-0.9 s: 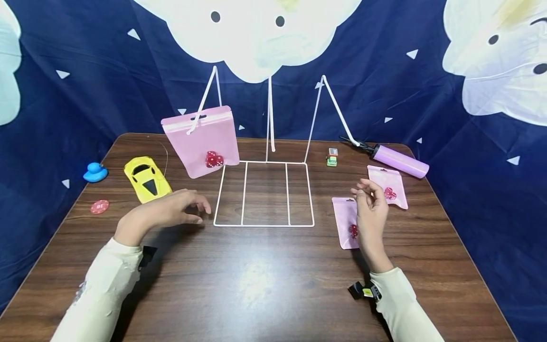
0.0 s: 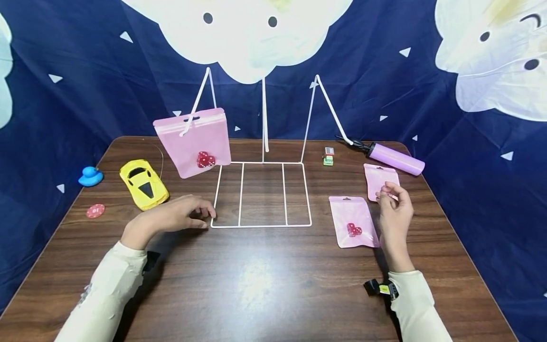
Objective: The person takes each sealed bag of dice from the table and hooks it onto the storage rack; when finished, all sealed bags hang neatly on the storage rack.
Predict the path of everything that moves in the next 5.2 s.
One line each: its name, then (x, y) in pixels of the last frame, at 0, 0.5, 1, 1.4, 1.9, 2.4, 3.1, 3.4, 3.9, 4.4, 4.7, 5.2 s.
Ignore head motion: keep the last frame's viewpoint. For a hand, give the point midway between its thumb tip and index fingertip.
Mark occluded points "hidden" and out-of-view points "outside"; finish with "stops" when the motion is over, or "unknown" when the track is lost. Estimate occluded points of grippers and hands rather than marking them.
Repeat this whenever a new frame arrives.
pink sealed bag of red dice: (381, 181) (381, 181) (381, 181) (381, 181) (381, 181) (381, 181) (381, 181) (384, 185) (385, 187) (387, 186) (392, 177) (400, 168)
right hand: (379, 189) (391, 190) (400, 191) (407, 191) (405, 193) (400, 194) (400, 194) (397, 195) (399, 197) (401, 194) (408, 187) (415, 182)

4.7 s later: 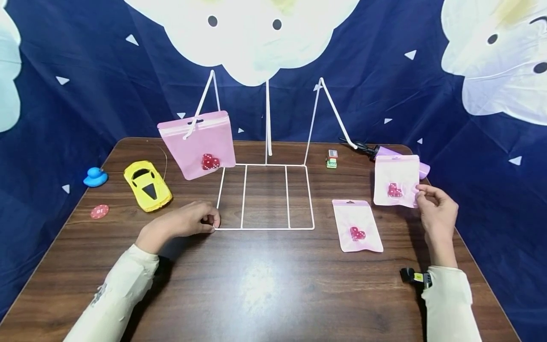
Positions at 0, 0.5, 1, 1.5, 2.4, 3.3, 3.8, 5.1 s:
pink sealed bag of red dice: (397, 181) (405, 172) (410, 169) (419, 167) (427, 167) (389, 172) (355, 175) (291, 185)
right hand: (413, 191) (420, 185) (427, 184) (435, 186) (441, 188) (403, 192) (375, 191) (317, 199)

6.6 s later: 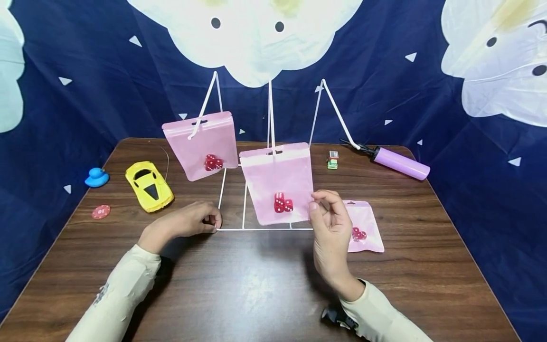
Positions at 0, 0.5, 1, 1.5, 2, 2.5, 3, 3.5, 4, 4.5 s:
pink sealed bag of red dice: (279, 183) (271, 158) stops
right hand: (305, 199) (306, 198) (306, 199) (316, 204) (326, 203) (331, 205) (346, 207) (354, 211) (368, 217) (378, 220)

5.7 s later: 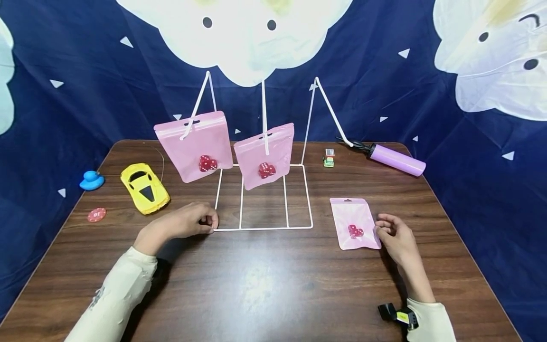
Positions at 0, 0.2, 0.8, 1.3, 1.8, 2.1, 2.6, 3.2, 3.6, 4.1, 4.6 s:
pink sealed bag of red dice: (355, 224) (355, 224) (356, 224) (358, 223) (365, 212) (371, 204) (385, 194) (402, 185) (406, 177) (388, 180) (365, 180)
right hand: (371, 225) (370, 225) (371, 226) (373, 224) (379, 218) (385, 214) (403, 204) (422, 198) (425, 191) (409, 190) (385, 188)

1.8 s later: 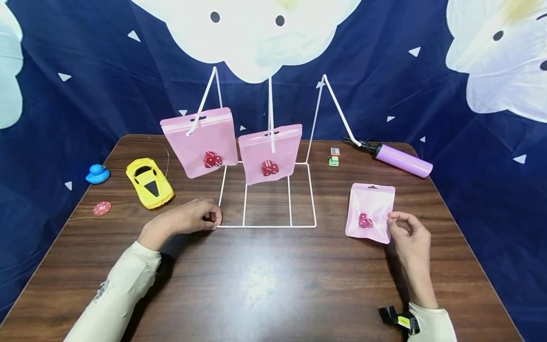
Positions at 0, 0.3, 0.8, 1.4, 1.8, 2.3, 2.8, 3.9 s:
pink sealed bag of red dice: (370, 213) (377, 205) (392, 195) (410, 186) (415, 178) (396, 181) (373, 180) (352, 176)
right hand: (384, 219) (391, 215) (409, 206) (429, 200) (433, 193) (417, 191) (392, 189) (371, 185)

